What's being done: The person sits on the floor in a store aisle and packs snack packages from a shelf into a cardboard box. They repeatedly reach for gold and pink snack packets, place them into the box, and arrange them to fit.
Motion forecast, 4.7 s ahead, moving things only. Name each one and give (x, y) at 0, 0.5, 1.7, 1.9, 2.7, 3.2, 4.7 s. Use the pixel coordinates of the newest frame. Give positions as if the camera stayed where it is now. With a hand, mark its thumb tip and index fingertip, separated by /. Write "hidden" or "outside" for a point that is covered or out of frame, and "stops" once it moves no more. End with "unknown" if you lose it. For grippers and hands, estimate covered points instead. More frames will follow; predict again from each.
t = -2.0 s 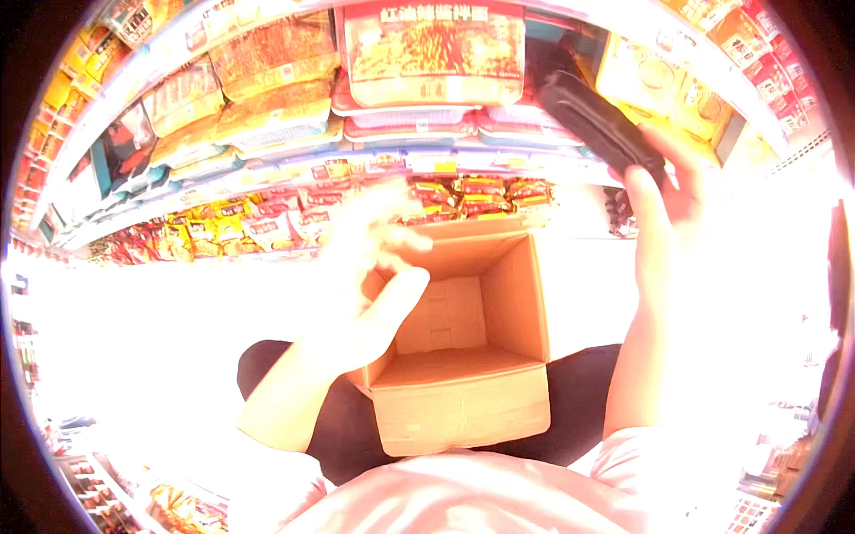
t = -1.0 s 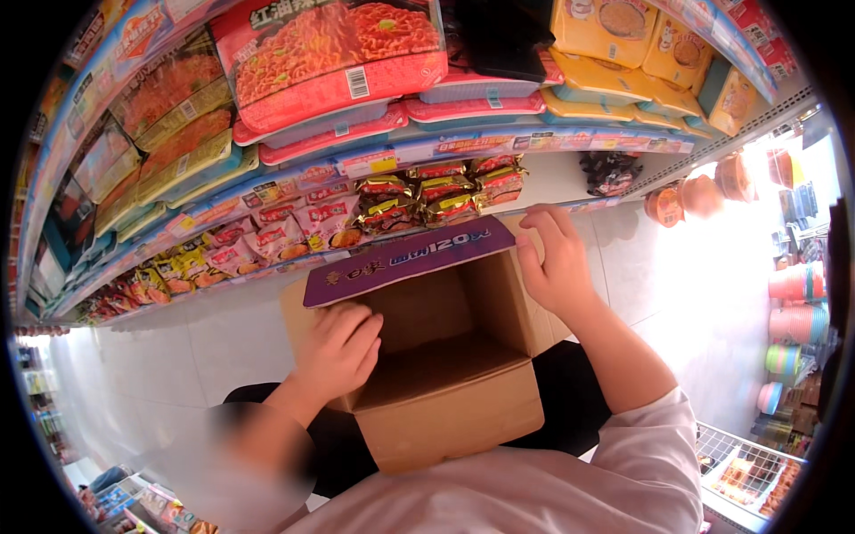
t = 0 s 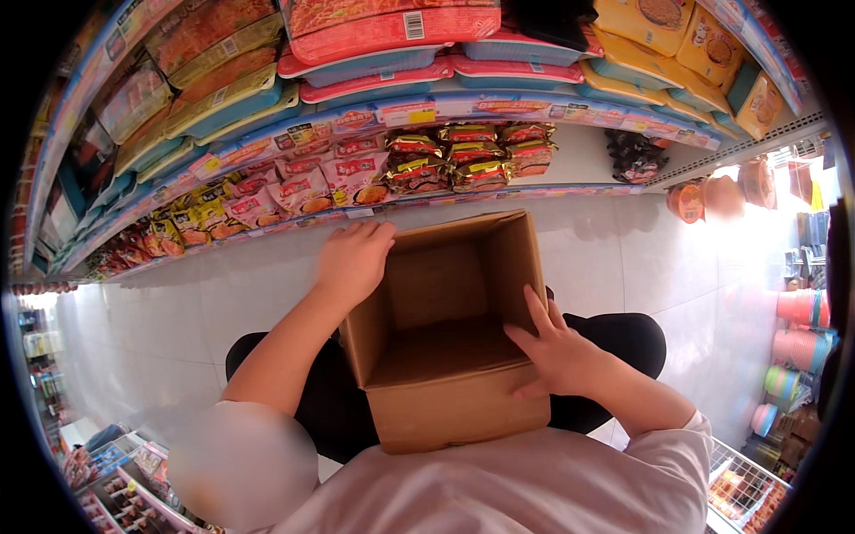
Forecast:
open cardboard box: (448, 307) (444, 311) (456, 332) (453, 332) (452, 326) (452, 327) (457, 342)
bunch of gold snack packets: (477, 168) (477, 168) (478, 172) (478, 169) (491, 181) (418, 343) (421, 337)
left hand: (388, 243)/(386, 234) (392, 250)/(393, 240) (395, 286)/(400, 277) (396, 280)/(397, 274) (407, 266)/(403, 262) (407, 266)/(409, 260) (414, 280)/(404, 276)
right hand: (519, 395)/(512, 326) (513, 382)/(525, 368) (483, 184)/(460, 148) (485, 174)/(459, 142) (528, 195)/(514, 150) (445, 342)/(416, 318) (409, 330)/(416, 316)

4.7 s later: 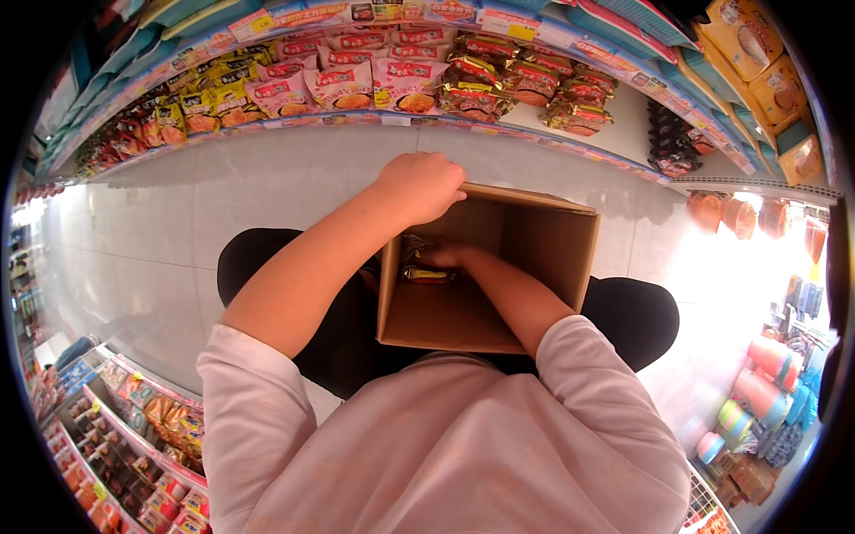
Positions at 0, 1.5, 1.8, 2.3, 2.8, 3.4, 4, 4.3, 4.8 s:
bunch of gold snack packets: (474, 88) (469, 82) (482, 101) (513, 272) (427, 234) (419, 240) (418, 243) (419, 241) (436, 234)
right hand: (418, 254)/(426, 242) (478, 107)/(477, 62) (494, 115)/(488, 75) (561, 276)/(528, 222) (442, 229)/(428, 207) (414, 252)/(414, 208) (418, 255)/(419, 226) (419, 260)/(421, 245) (590, 130)/(589, 117)

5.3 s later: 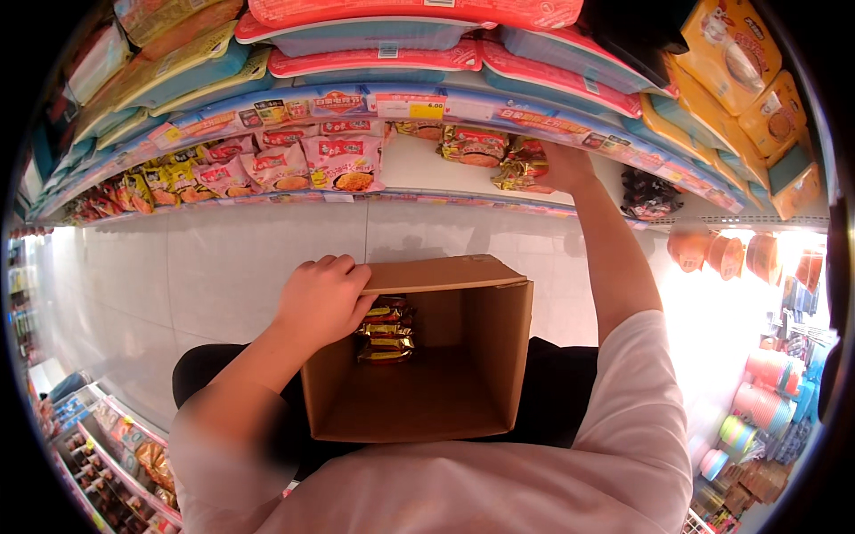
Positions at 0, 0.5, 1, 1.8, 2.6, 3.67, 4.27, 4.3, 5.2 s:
bunch of gold snack packets: (525, 166) (524, 170) (535, 171) (536, 283) (412, 417) (452, 367) (450, 337) (451, 336) (441, 341)
single gold snack packet: hidden hidden hidden (542, 235) (406, 362) (377, 304) (394, 312) (396, 312) (402, 318)
left hand: (366, 298)/(357, 283) (363, 297)/(357, 281) (369, 292)/(358, 280) (373, 288)/(373, 263) (405, 381)/(433, 341) (354, 328)/(367, 289) (370, 327)/(380, 292) (372, 326)/(381, 291) (375, 331)/(394, 293)
right hand: (539, 176)/(537, 134) (542, 188)/(531, 147) (550, 194)/(546, 158) (563, 313)/(579, 279) (437, 441)/(412, 383) (486, 382)/(464, 326) (437, 340)/(435, 323) (436, 337)/(434, 321) (436, 344)/(437, 318)

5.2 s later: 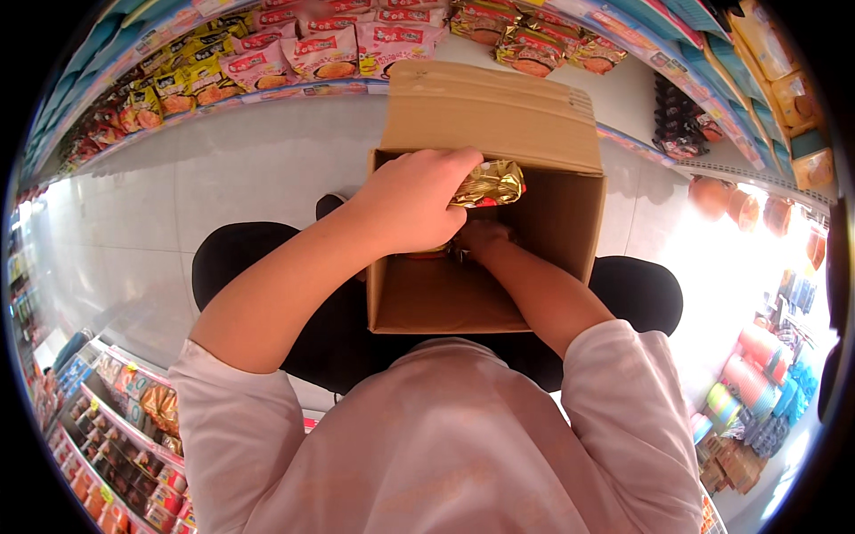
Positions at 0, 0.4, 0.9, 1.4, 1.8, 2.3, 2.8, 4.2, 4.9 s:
single gold snack packet: (488, 184) (489, 189) (478, 188) (469, 186) (460, 183) (448, 179) (438, 176) stops
bunch of gold snack packets: (532, 49) (532, 49) (532, 49) (532, 49) (532, 49) (532, 49) (532, 49) (520, 61) (555, 54)
left hand: (449, 204)/(470, 165) (445, 205)/(473, 164) (443, 210)/(463, 177) (443, 196)/(465, 168) (442, 182)/(455, 159) (440, 179)/(452, 160) (439, 153)/(452, 127) (436, 166)/(438, 154) (442, 161)/(443, 148)
right hand: (471, 250)/(471, 224) (460, 246)/(468, 227) (489, 254)/(516, 246) (486, 204)/(491, 184) (412, 186)/(414, 170) (410, 201)/(404, 187) (556, 108)/(555, 108) (542, 70)/(533, 42) (564, 73)/(588, 29)

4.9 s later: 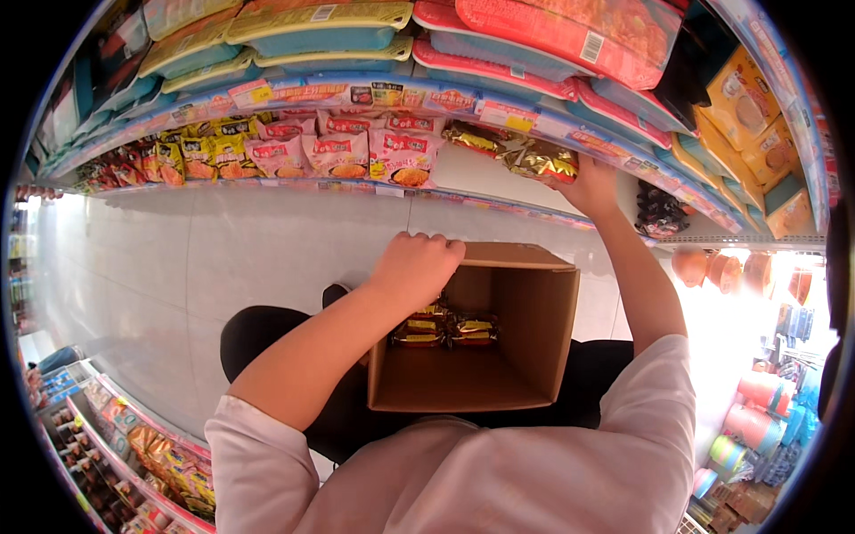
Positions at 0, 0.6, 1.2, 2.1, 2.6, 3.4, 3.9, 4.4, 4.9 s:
bunch of gold snack packets: (541, 162) (598, 226) (474, 344) (474, 298) (471, 293) (475, 274) (462, 291) stops
left hand: (438, 269)/(440, 257) (445, 261)/(441, 250) (447, 261)/(443, 250) (446, 262)/(444, 251) (450, 265)/(445, 255) (490, 335)/(485, 330) (469, 329)/(460, 321) (465, 326)/(463, 323) (457, 338)/(456, 337)
right hand: (549, 178)/(572, 133) (613, 251)/(646, 209) (492, 361)/(483, 289) (467, 318)/(449, 278) (476, 294)/(478, 287) (475, 298)/(474, 289) (470, 289)/(469, 281) (463, 304)/(465, 288) (460, 317)/(467, 301)

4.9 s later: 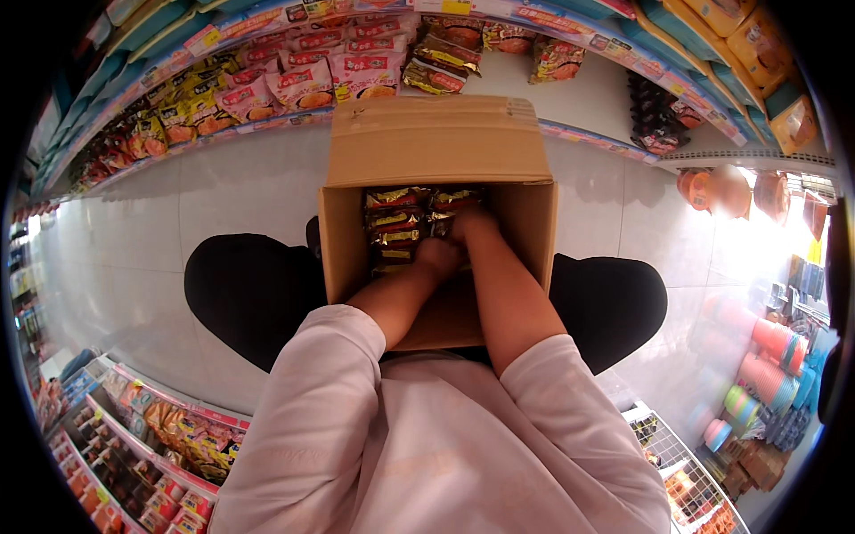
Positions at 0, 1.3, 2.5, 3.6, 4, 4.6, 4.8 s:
open cardboard box: (438, 256) (445, 230) (468, 211) (448, 233) (440, 241) stops
bunch of gold snack packets: (450, 214) (481, 197) stops
bunch of gold snack packets: (442, 59) (442, 59) hidden (464, 75) (461, 87) (439, 238) (414, 245)
left hand: (450, 261)/(450, 261) (499, 237)/(500, 230) (450, 70)/(450, 43) (456, 97)/(475, 46) (428, 117)/(456, 34) (405, 268)/(445, 184) (392, 270)/(434, 217)
right hand: (452, 238)/(458, 222) (488, 173)/(489, 153) (485, 176)/(489, 149) (485, 184)/(483, 163) (495, 185)/(493, 167) (515, 164)/(512, 163) (513, 166)/(513, 163)

